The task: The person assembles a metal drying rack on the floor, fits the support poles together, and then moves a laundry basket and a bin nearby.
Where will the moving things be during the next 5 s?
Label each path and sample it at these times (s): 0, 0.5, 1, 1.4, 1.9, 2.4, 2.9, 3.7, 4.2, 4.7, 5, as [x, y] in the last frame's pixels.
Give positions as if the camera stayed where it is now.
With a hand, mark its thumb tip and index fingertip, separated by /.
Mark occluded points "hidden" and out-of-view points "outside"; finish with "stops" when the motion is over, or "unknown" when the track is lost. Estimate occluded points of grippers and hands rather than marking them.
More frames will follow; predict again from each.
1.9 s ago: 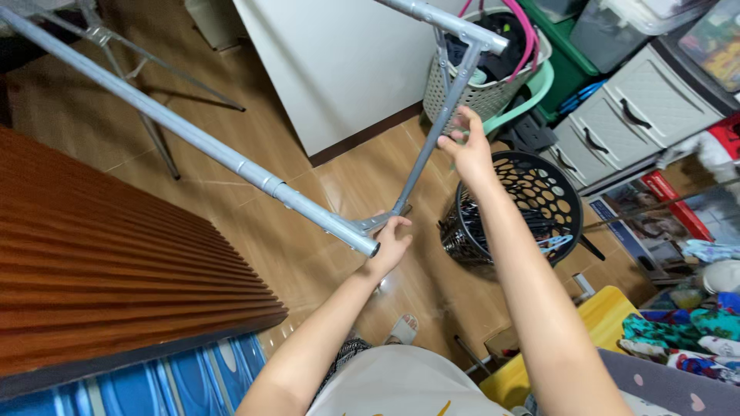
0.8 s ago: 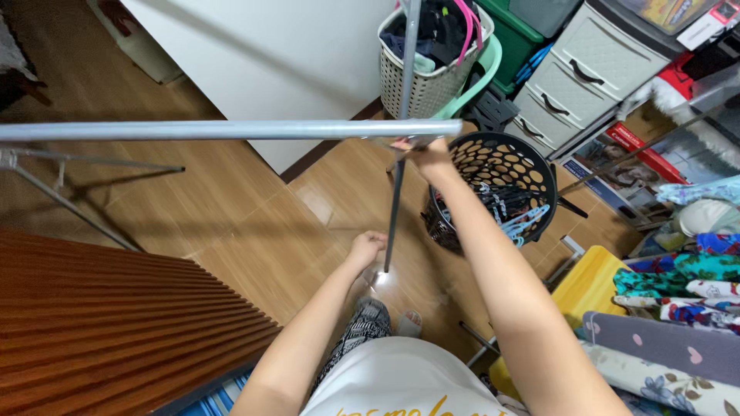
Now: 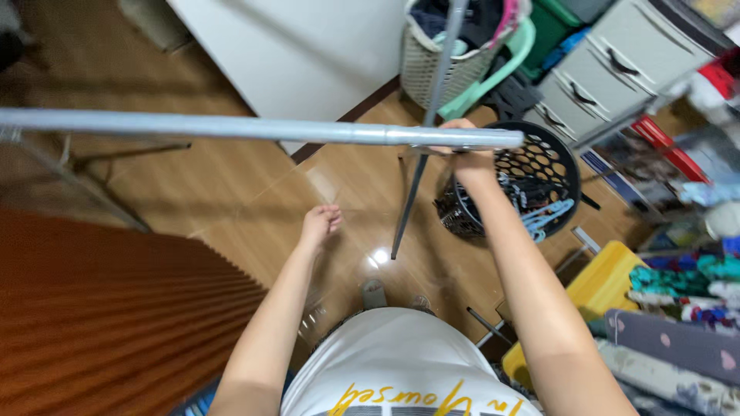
black round basket of hangers: [515, 185] [515, 185] [515, 185] [515, 185] [515, 185] [515, 185] [518, 177] [520, 236] [530, 218] [511, 222] [520, 216]
left hand: [335, 211]/[337, 208] [351, 202]/[357, 195] [387, 158]/[381, 133] [404, 159]/[400, 135] [510, 237]/[523, 228] [515, 225]/[522, 219] [487, 220]/[494, 215] [483, 220]/[490, 217] [487, 178]/[489, 176] [468, 113]/[460, 109] [473, 88]/[467, 73]
right hand: [434, 142]/[442, 133] [433, 158]/[442, 140] [435, 164]/[441, 149] [444, 187]/[466, 154] [513, 226]/[508, 217] [538, 240]/[528, 238] [512, 223]/[506, 225] [510, 282]/[501, 284] [523, 219]/[512, 223] [517, 174]/[525, 172] [513, 149]/[526, 145]

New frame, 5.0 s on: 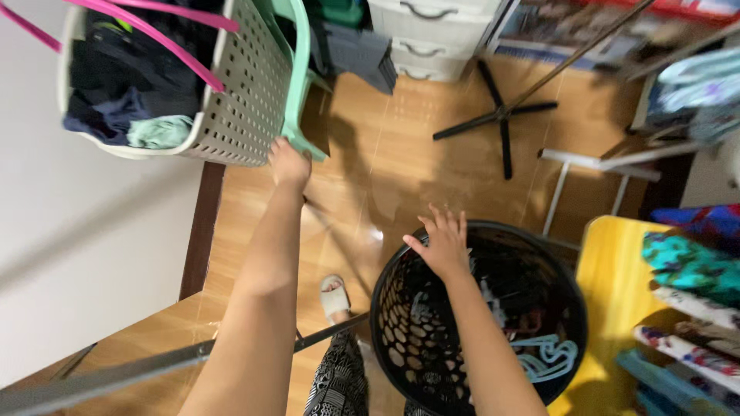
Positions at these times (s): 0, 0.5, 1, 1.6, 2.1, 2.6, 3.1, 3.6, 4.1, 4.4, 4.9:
white laundry basket with pink handles: [173, 79] [173, 79] [173, 79] [173, 79] [173, 79] [173, 79] [173, 79] [173, 79] [315, 139] [308, 114] [305, 101]
mint green plastic chair: [297, 79] [296, 87] [297, 93] [311, 104] [322, 105] [361, 111] [412, 116] [439, 114] stops
left hand: [308, 152]/[284, 139] [301, 130]/[274, 117] [300, 101]/[280, 104] [304, 122]/[285, 138] [334, 130]/[308, 121] [366, 149]/[349, 127] [413, 165]/[397, 152] [353, 221]/[362, 215] [246, 216]/[270, 190] [262, 204]/[206, 195] [297, 229]/[225, 225]
right hand: [407, 239]/[422, 214] [403, 246]/[415, 228] [407, 244]/[416, 226] [409, 243]/[417, 226] [409, 242]/[417, 225] [406, 242]/[413, 230] [398, 238]/[410, 231] [400, 233]/[411, 228] [408, 231]/[415, 220] [414, 268]/[422, 243] [422, 314]/[424, 302]

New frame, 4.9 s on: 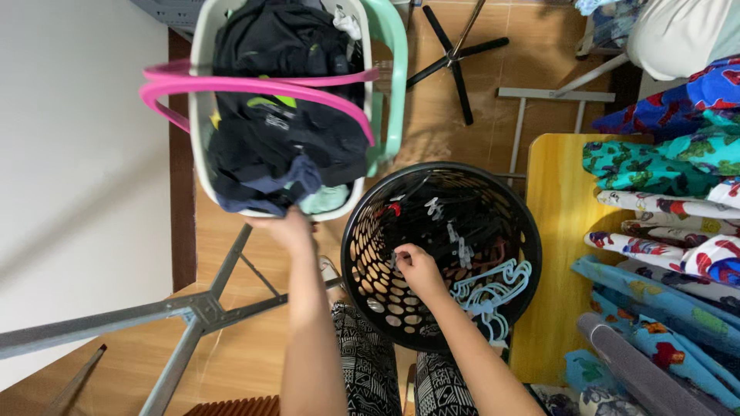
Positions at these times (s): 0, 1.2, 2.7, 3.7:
black round basket of hangers: [441, 257] [442, 250] [473, 137] [470, 157]
white laundry basket with pink handles: [283, 110] [293, 119] [264, 123] [273, 115]
left hand: [294, 207]/[239, 213] [305, 207]/[253, 215] [252, 210]/[205, 206] [310, 236]/[301, 233]
right hand: [399, 258]/[400, 250] [464, 335]/[485, 336] [477, 227]/[487, 223] [454, 249]/[471, 252]

